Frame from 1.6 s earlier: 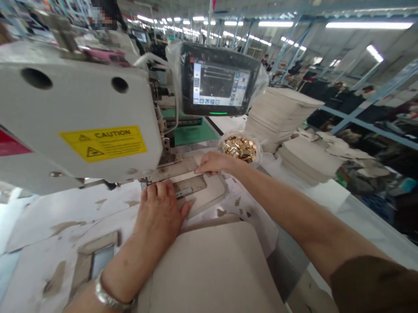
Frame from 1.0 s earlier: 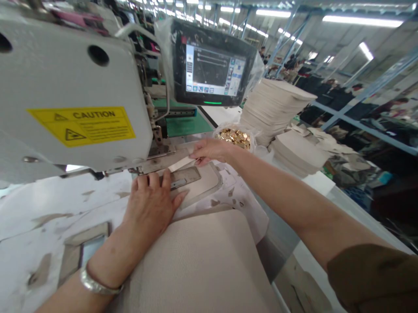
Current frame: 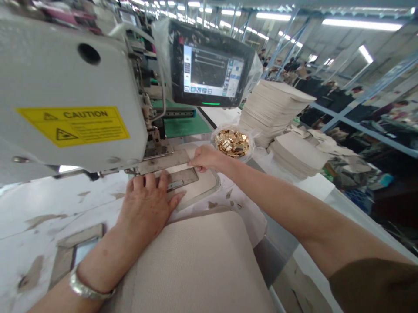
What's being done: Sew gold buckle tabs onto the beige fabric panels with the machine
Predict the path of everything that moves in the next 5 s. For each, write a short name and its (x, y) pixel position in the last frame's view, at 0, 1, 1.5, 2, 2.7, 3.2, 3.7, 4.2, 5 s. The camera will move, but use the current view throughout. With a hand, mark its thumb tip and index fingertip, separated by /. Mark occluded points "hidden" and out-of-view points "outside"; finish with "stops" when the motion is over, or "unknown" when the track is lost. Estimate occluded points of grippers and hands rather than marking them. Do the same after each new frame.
beige fabric panel: (181, 170) (181, 170) (178, 171) (153, 180) (130, 182) (160, 173) (172, 168) (181, 169) (277, 173)
beige fabric panel: (195, 270) (195, 270) (195, 270) (195, 270) (195, 270) (195, 270) (195, 270) (225, 267) (226, 277)
beige tab with gold buckle: (175, 169) (172, 170) (173, 169) (149, 177) (124, 179) (155, 170) (168, 167) (177, 165) (278, 171)
left hand: (179, 193)/(164, 173) (168, 193)/(156, 183) (164, 194)/(155, 188) (133, 202)/(118, 201) (105, 211)/(91, 204) (131, 204)/(123, 188) (147, 199)/(141, 185) (191, 226)/(187, 215) (190, 217)/(189, 220)
right hand: (188, 166)/(195, 163) (192, 166)/(194, 164) (192, 165)/(197, 167) (173, 171)/(176, 173) (152, 174)/(153, 175) (178, 167)/(180, 166) (189, 163)/(193, 161) (196, 160)/(199, 159) (300, 166)/(293, 153)

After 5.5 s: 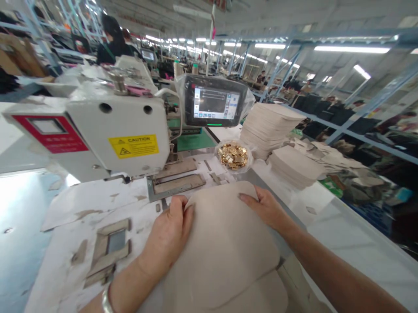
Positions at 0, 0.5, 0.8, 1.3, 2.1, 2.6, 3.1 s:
beige fabric panel: (223, 239) (209, 196) (184, 184) stops
left hand: (189, 209)/(187, 204) (176, 217)/(183, 212) (157, 232)/(175, 212) (154, 231)/(171, 214) (150, 233)/(173, 215) (152, 232)/(173, 215) (149, 218)/(156, 211)
right hand: (241, 195)/(234, 192) (213, 175)/(214, 175) (198, 164)/(198, 166) (197, 163)/(197, 161) (223, 203)/(214, 192) stops

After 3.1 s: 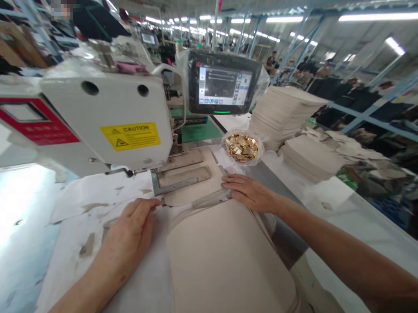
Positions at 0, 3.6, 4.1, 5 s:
beige fabric tab strip: hidden hidden outside (195, 174)
gold buckle: hidden (207, 167) (205, 176) (208, 173)
right hand: (232, 196)/(221, 188) (207, 167)/(205, 162) (204, 172)/(206, 172) (205, 172)/(203, 176)

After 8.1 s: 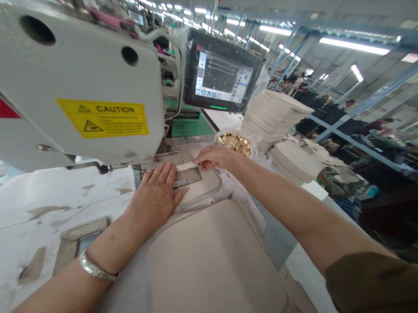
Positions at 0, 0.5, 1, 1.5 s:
left hand: (182, 189)/(175, 169) (183, 189)/(175, 170) (183, 188)/(175, 170) (177, 189)/(168, 178)

